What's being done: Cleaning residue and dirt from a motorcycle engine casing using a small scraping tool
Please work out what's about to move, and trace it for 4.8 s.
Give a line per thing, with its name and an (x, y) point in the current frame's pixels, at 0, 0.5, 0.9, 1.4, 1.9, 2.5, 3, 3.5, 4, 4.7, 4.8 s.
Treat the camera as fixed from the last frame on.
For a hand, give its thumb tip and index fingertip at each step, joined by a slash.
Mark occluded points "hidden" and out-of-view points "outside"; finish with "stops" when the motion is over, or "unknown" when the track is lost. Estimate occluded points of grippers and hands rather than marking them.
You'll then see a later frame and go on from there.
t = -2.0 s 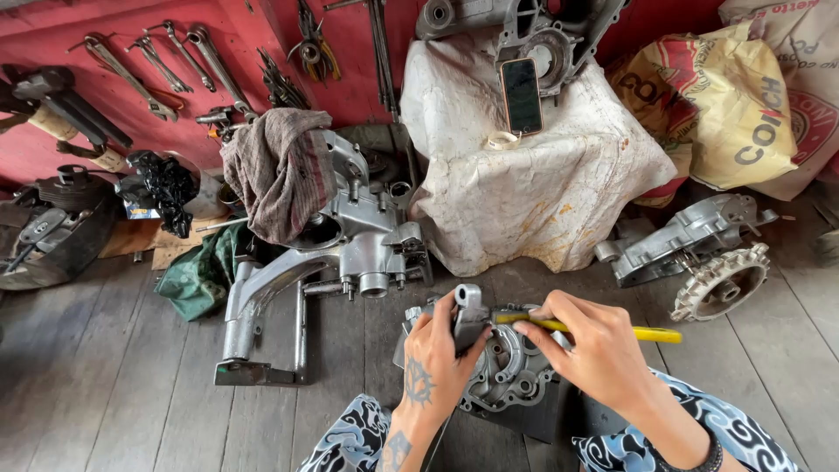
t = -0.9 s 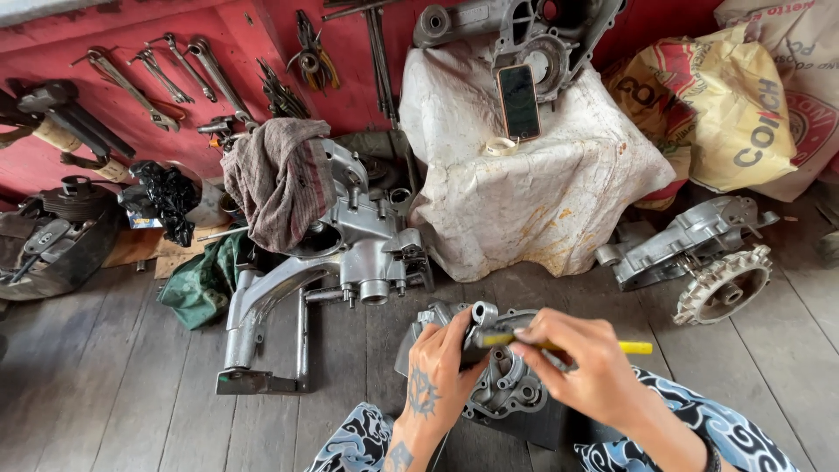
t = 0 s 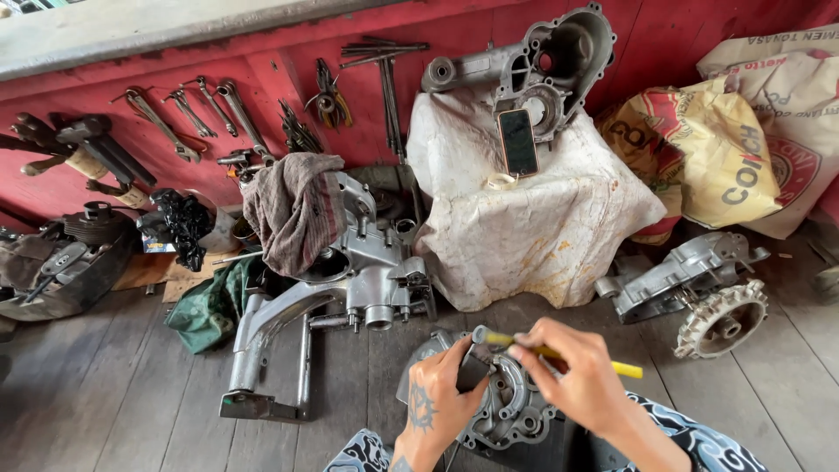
yellow-handled wire brush: (560, 354) (557, 354) (551, 362) (550, 364) (555, 353) (551, 366) (559, 358) (562, 350) (565, 322) (559, 338) (571, 327)
curved metal brake shoe: (473, 361) (470, 358) (470, 355) (469, 357) (468, 359) (469, 358) (471, 362) (474, 364) (479, 379) stops
left hand: (480, 379)/(472, 336) (477, 373)/(470, 332) (477, 376)/(470, 330) (474, 373)/(467, 339) (478, 374)/(468, 342) (475, 373)/(468, 339) (472, 378)/(470, 341) (471, 383)/(471, 346) (488, 393)/(473, 373) stops
right hand: (516, 353)/(524, 353) (513, 353)/(518, 352) (509, 364)/(518, 363) (507, 364)/(514, 364) (513, 350)/(520, 351) (509, 367)/(515, 366) (517, 356)/(521, 355) (520, 349)/(527, 346) (541, 353)/(549, 348) (524, 374)/(521, 367) (536, 361)/(542, 356)

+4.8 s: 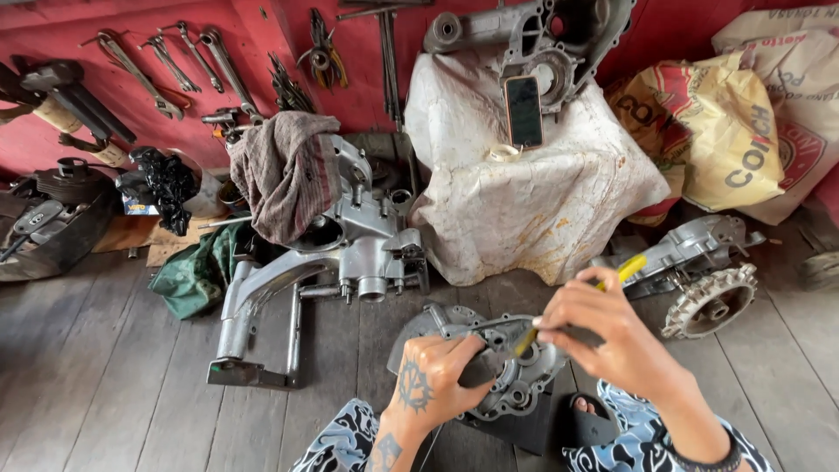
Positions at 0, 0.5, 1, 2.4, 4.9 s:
yellow-handled wire brush: (577, 307) (579, 306) (570, 318) (576, 309) (551, 330)
curved metal brake shoe: (481, 362) (481, 363) (478, 364) (479, 363) (509, 396)
right hand: (538, 340)/(545, 335) (541, 339)/(546, 334) (533, 357)/(534, 349) (543, 338)/(548, 331) (510, 368)/(522, 342)

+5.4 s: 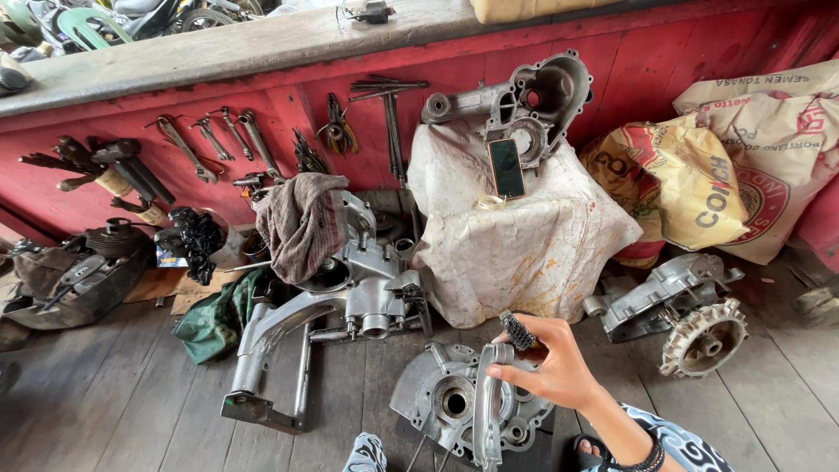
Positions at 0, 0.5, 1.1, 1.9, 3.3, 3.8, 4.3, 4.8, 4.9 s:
yellow-handled wire brush: (524, 340) (597, 298) (541, 324) (506, 284) (526, 311) (510, 323) (495, 339) (528, 314) (526, 315)
curved metal brake shoe: (489, 401) (525, 338) (487, 319) (388, 306) (407, 351) (404, 350) (403, 354) (429, 363) (431, 363)
right hand: (491, 372)/(500, 351) (550, 302)/(561, 305) (516, 290)/(520, 304) (474, 292)/(482, 285) (473, 342)/(490, 330) (481, 347)/(490, 339) (486, 348)/(487, 345) (469, 332)/(491, 322) (468, 335)/(490, 325)

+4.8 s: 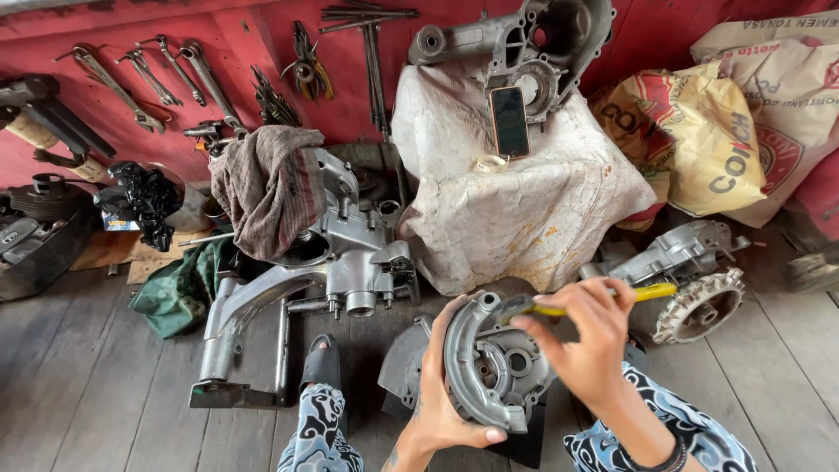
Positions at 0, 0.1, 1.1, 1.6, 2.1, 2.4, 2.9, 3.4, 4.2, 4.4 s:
yellow-handled wire brush: (587, 302) (585, 303) (573, 319) (571, 322) (552, 362) (528, 367) (571, 363) (551, 358) (570, 331) (591, 313)
curved metal brake shoe: (464, 372) (467, 374) (481, 387) (480, 380) (457, 356) (465, 355) (457, 350) (460, 358) (485, 394) (483, 389)
left hand: (506, 429)/(466, 300) (511, 434)/(469, 302) (515, 447)/(497, 316) (514, 435)/(489, 312) (496, 391)/(448, 299) (507, 382)/(446, 305) (494, 381)/(445, 307) (508, 408)/(463, 301) (517, 458)/(481, 303) (518, 457)/(476, 302)
right hand: (507, 323)/(536, 311) (506, 328)/(535, 315) (492, 360)/(518, 345) (491, 360)/(522, 346) (486, 382)/(517, 368) (485, 360)/(505, 365) (500, 373)/(524, 365) (492, 382)/(514, 361) (498, 366)/(518, 353) (518, 348)/(537, 331)

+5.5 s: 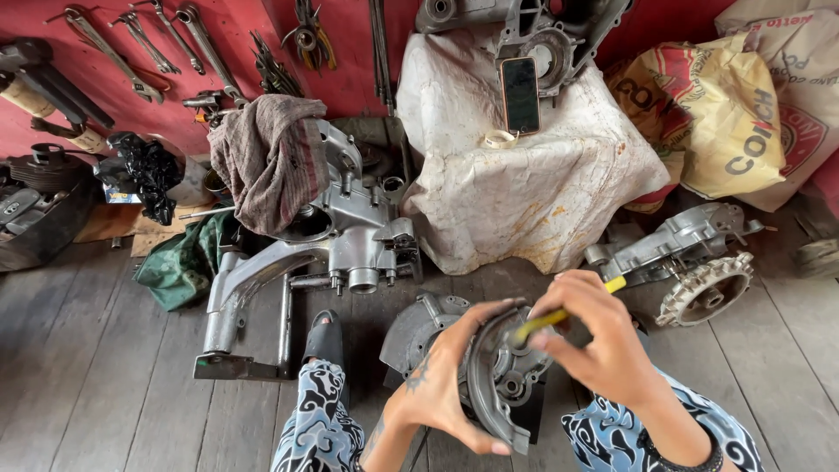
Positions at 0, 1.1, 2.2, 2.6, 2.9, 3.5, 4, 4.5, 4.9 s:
yellow-handled wire brush: (566, 311) (539, 336) (524, 357) (527, 347) (541, 339) (566, 321) (564, 330) (560, 319) (547, 335)
curved metal brake shoe: (480, 376) (469, 358) (463, 361) (462, 361) (464, 355) (459, 360) stops
left hand: (504, 446)/(510, 300) (452, 372)/(498, 297) (446, 364)/(499, 312) (440, 366)/(498, 315) (446, 364)/(495, 325) (445, 387)/(491, 316) (445, 382)/(494, 316) stops
right hand: (527, 345)/(535, 324) (491, 391)/(500, 370) (483, 403)/(495, 383) (481, 399)/(495, 380) (490, 377)/(502, 362) (504, 356)/(518, 343) (503, 364)/(517, 351) (497, 371)/(512, 355) (493, 380)/(507, 362)

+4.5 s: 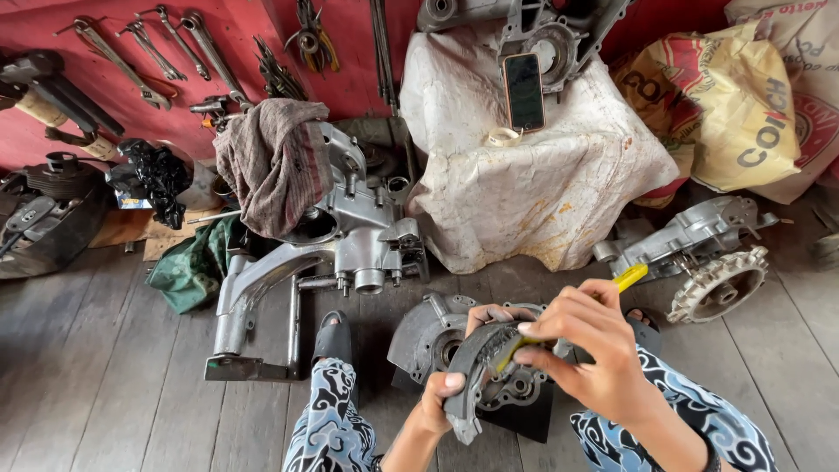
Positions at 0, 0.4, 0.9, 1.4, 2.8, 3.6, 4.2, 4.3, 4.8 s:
yellow-handled wire brush: (566, 317) (553, 333) (568, 320) (603, 305) (539, 358) (541, 360) (534, 372) (540, 353) (582, 322)
curved metal brake shoe: (472, 362) (470, 361) (467, 364) (444, 352) (464, 357) (465, 357) (466, 355) (465, 351) (456, 351)
left hand: (453, 386)/(504, 317) (452, 386)/(503, 317) (452, 388)/(502, 318) (423, 381)/(472, 303) (447, 387)/(492, 308) (445, 388)/(492, 310) (447, 379)/(492, 304) (449, 377)/(495, 303) (438, 381)/(482, 305)
right hand: (503, 370)/(518, 354) (499, 378)/(513, 361) (510, 362)/(522, 346) (545, 324)/(561, 310) (493, 389)/(505, 369) (491, 405)/(507, 382) (491, 415)/(506, 394) (497, 392)/(507, 371) (526, 327)/(543, 320)

